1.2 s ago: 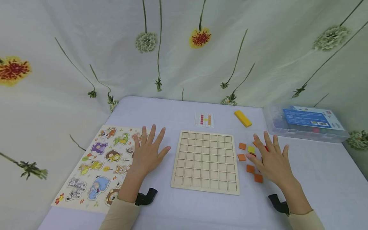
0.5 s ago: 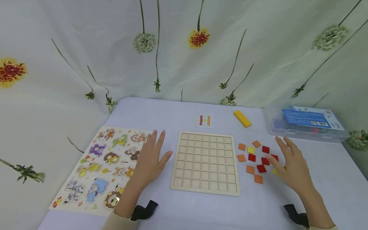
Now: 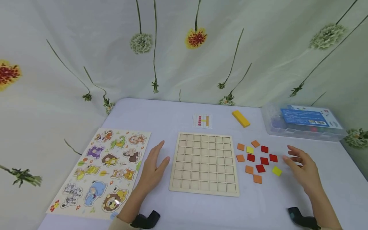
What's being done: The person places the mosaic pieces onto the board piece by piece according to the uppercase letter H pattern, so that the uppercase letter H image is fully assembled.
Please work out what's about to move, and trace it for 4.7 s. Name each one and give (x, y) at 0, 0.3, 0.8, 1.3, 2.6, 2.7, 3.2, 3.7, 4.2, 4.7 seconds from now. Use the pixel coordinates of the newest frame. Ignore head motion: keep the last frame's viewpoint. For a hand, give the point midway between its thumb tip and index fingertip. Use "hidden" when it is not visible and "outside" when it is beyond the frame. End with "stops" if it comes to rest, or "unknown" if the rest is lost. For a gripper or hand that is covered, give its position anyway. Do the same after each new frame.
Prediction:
red square mosaic tile: (274, 158) (274, 158) (274, 158) (274, 158) (275, 153) (269, 149) (229, 139) (202, 140) (197, 144) (196, 144)
left hand: (160, 149) (161, 151) (164, 156) (168, 159) stops
right hand: (277, 150) (273, 151) (269, 156) (269, 158) (268, 153) (262, 150) (224, 139) (196, 141) (190, 144) (190, 145)

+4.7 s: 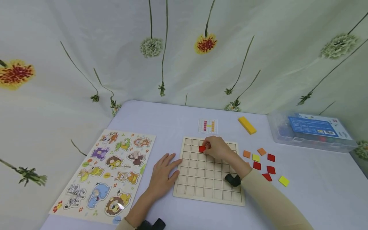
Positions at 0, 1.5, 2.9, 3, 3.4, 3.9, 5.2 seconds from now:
red square mosaic tile: (271, 170) (271, 170) (271, 168) (271, 169) (272, 166) (257, 154) (203, 155)
right hand: (196, 149) (266, 160) (264, 169) (264, 169) (265, 167) (250, 156) (196, 156)

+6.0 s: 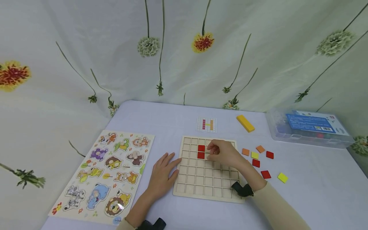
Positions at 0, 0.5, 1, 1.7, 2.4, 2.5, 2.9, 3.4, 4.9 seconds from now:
red square mosaic tile: (266, 174) (266, 174) (266, 174) (266, 174) (266, 174) (266, 174) (265, 173) (271, 161) (201, 161)
right hand: (201, 155) (243, 153) (264, 160) (259, 167) (257, 173) (256, 173) (257, 173) (262, 163) (194, 162)

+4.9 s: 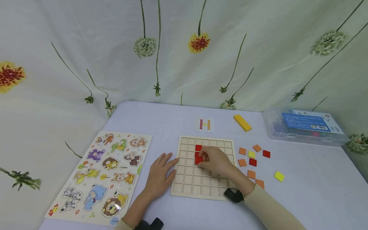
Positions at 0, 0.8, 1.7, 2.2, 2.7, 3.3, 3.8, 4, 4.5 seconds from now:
red square mosaic tile: (252, 162) (252, 162) (252, 162) (252, 162) (252, 162) (252, 162) (254, 161) (256, 157) (236, 157)
right hand: (192, 162) (197, 161) (250, 152) (249, 158) (248, 161) (247, 163) (248, 162) (250, 160) (231, 159)

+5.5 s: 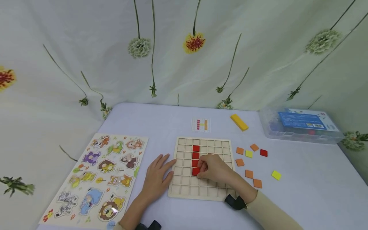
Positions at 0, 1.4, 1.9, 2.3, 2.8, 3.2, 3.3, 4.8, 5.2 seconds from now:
red square mosaic tile: (264, 153) (264, 153) (264, 153) (264, 153) (264, 153) (263, 153) (263, 153) (259, 146) (238, 154)
right hand: (191, 173) (227, 155) (258, 143) (262, 145) (259, 150) (257, 154) (257, 154) (253, 148) (233, 155)

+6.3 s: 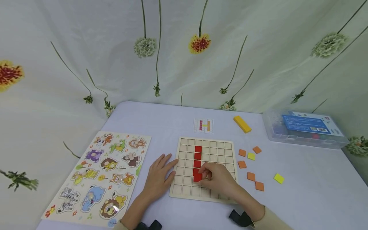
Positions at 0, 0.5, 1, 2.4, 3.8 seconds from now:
right hand: (192, 179) (191, 182) (191, 181) (247, 153) (246, 158)

